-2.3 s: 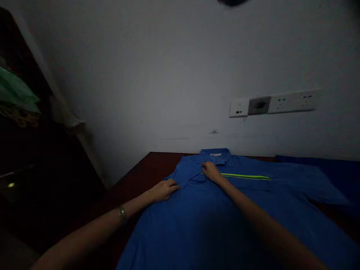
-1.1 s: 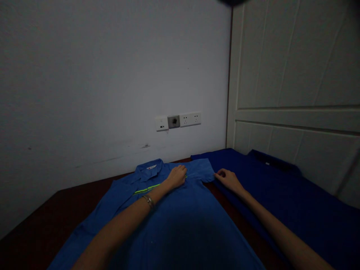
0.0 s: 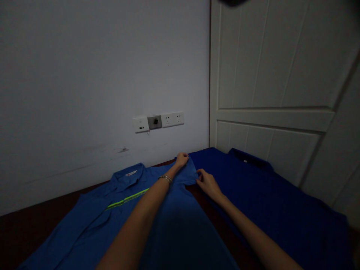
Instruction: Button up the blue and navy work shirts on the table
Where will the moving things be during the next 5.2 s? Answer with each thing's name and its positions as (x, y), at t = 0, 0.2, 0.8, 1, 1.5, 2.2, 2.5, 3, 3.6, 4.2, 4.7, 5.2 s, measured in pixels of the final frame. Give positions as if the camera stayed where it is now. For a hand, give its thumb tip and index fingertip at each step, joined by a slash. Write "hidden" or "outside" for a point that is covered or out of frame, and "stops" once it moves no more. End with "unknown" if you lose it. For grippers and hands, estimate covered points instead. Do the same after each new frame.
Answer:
light blue work shirt: (157, 225) (150, 231) (133, 253) (133, 254) (136, 245) (142, 235) (141, 236) (139, 237) (138, 238) (141, 235) (134, 245) (131, 255)
left hand: (188, 158)/(189, 158) (182, 156)/(184, 155) (146, 185)/(146, 187) (144, 193)/(146, 190) (160, 169)/(159, 172) (160, 167)/(160, 168) (160, 170)/(159, 168) (168, 181)/(166, 171) (161, 169)/(160, 169) (161, 168)/(161, 168) (157, 191)/(158, 182) (146, 198)/(151, 189)
right hand: (197, 180)/(196, 174) (196, 176)/(195, 170) (172, 211)/(164, 211) (177, 205)/(168, 203) (181, 195)/(174, 191) (186, 191)/(180, 191) (186, 194)/(178, 191) (188, 194)/(179, 192) (180, 184)/(179, 187) (178, 186)/(180, 187) (160, 209)/(157, 196) (162, 225)/(155, 211)

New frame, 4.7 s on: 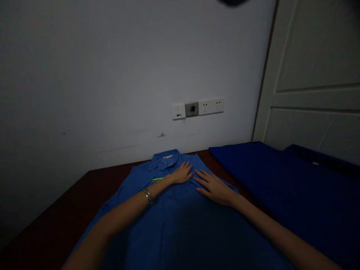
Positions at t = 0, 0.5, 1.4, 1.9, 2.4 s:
light blue work shirt: (174, 214) (173, 221) (169, 240) (173, 233) (173, 232)
left hand: (193, 174)/(193, 167) (183, 179)/(186, 172) (162, 195)/(167, 194) (174, 172)/(173, 178) (179, 174)/(177, 179)
right hand: (199, 190)/(194, 179) (203, 205)/(194, 192) (209, 202)/(205, 194) (211, 199)/(209, 195) (213, 200)/(212, 202)

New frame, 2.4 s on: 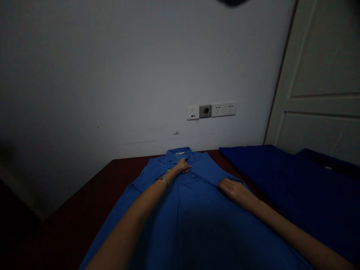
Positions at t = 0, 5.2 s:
light blue work shirt: (186, 211) (183, 177)
left hand: (191, 167)/(189, 171) (146, 156)/(147, 157)
right hand: (222, 188)/(221, 190) (215, 149)/(213, 149)

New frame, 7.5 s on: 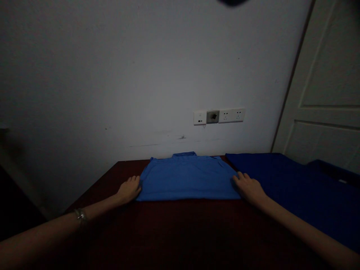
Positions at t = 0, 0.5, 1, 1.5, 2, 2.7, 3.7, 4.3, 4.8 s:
light blue work shirt: (188, 178) (188, 176) (186, 168) (184, 165) (184, 164) (186, 162) hidden hidden hidden
right hand: (238, 183)/(233, 180) (193, 200)/(188, 188) (195, 184)/(190, 178) (206, 161)/(203, 155) (205, 161)/(201, 157) (206, 157)/(205, 155) outside unknown

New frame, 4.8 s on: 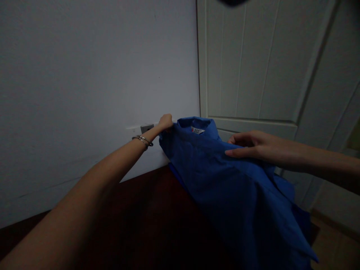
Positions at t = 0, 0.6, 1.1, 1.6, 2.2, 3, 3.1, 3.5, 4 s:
light blue work shirt: (231, 187) (229, 195) (240, 191) (236, 197) (228, 188) (208, 206) stops
right hand: (224, 154)/(228, 157) (239, 165)/(243, 168) (259, 166)/(257, 166) (261, 179)/(259, 183) (197, 199)/(194, 190) (146, 204)/(146, 196) (141, 206)/(142, 198) (134, 211)/(135, 203) (135, 212)/(135, 204)

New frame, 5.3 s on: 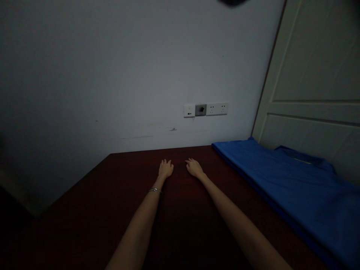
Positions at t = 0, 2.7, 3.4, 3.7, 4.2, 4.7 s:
light blue work shirt: (292, 187) (274, 145) (196, 128) (173, 123) (144, 117) (150, 147)
navy work shirt: (270, 201) (270, 156) (169, 124) (159, 127) (147, 123) (143, 161)
left hand: (172, 165)/(170, 161) (214, 128)/(217, 128) (146, 104)/(150, 103) (140, 108)/(142, 108) (123, 119)/(126, 120) (120, 156)/(123, 157)
right hand: (187, 165)/(186, 161) (358, 184)/(331, 177) (190, 95)/(199, 98) (182, 103)/(186, 103) (166, 122)/(165, 123) (165, 161)/(159, 159)

